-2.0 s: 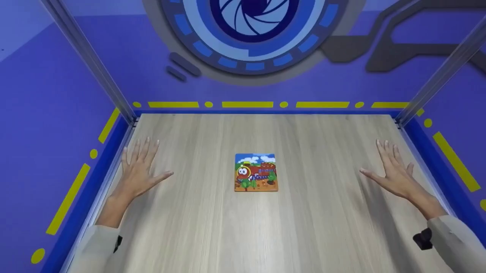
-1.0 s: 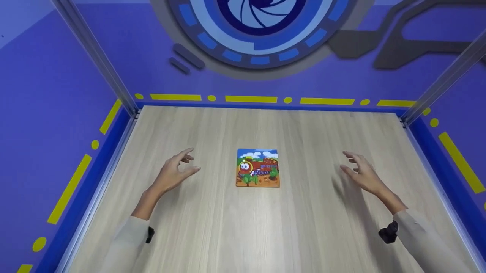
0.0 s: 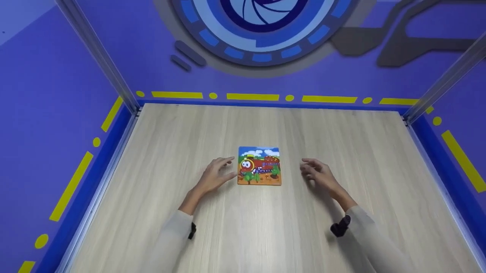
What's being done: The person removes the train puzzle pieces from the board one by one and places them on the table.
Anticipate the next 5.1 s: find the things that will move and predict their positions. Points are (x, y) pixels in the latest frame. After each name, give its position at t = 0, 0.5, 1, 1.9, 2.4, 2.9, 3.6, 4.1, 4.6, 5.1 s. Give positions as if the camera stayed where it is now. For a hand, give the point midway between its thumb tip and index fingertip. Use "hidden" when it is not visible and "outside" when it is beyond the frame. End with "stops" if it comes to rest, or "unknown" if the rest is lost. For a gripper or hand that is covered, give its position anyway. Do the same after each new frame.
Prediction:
left hand: (238, 168) (257, 165) (263, 164) (265, 166) stops
right hand: (306, 165) (294, 160) (286, 157) (278, 158) (277, 159) stops

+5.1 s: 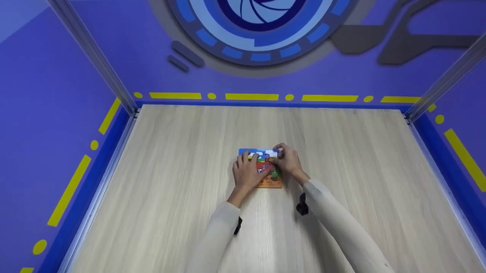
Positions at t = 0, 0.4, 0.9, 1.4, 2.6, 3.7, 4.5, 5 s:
puzzle corner piece with cloud and red train cargo: (272, 155) (275, 155) (296, 155) (312, 161) (336, 166) stops
right hand: (275, 157) (279, 157) (299, 157) (316, 163) (339, 168) (306, 161) (268, 160) (266, 159)

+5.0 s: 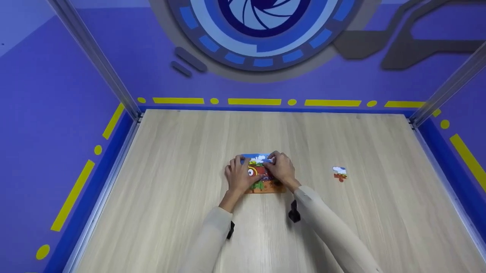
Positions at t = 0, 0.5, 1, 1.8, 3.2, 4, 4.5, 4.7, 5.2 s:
puzzle edge piece with blue sky and cloud: (261, 160) (261, 159) (262, 159) (283, 158) (322, 166) stops
right hand: (269, 164) (268, 161) (269, 161) (289, 159) (328, 168) (327, 169) (324, 165) (317, 165) (293, 167)

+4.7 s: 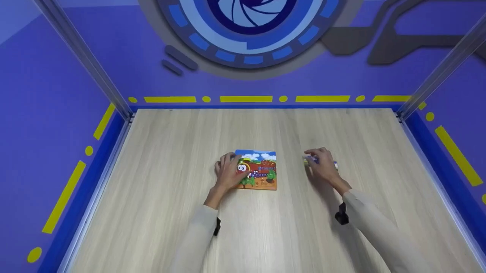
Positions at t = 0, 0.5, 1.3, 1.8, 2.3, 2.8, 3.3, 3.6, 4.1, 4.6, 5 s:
puzzle corner piece with cloud and train chimney: (244, 159) (244, 159) (244, 159) (244, 159) (243, 158) (243, 158) (250, 156) (260, 155) (281, 152) (289, 157) (290, 158)
right hand: (309, 159) (286, 162) (254, 162) (251, 161) (250, 159) (249, 158) (256, 156) (266, 155) (287, 153) (295, 157) (297, 158)

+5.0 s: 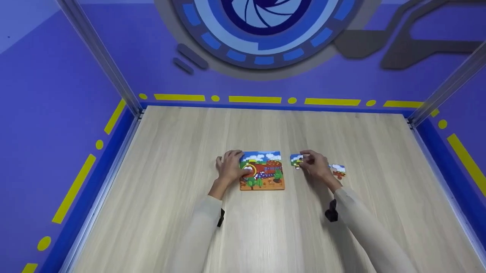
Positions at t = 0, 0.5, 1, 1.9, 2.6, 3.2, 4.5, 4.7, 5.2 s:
puzzle edge piece with red train carriage: (275, 170) (275, 170) (275, 170) (275, 170) (272, 169) (273, 166) (310, 165) (319, 165) (335, 175)
left hand: (251, 164) (250, 164) (251, 165) (269, 176) stops
right hand: (303, 161) (304, 163) (303, 161) (276, 170) (277, 171) (279, 169) (320, 167) (328, 169) (344, 177)

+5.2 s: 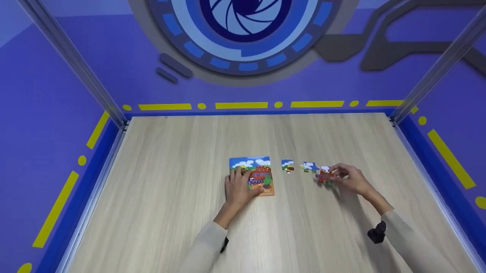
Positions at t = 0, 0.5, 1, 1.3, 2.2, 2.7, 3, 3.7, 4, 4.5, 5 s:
puzzle edge piece with red train carriage: (324, 177) (329, 186) stops
right hand: (333, 178) (336, 186) (336, 187) (337, 187) (336, 188) (328, 181) (314, 178) (268, 177) (256, 177) stops

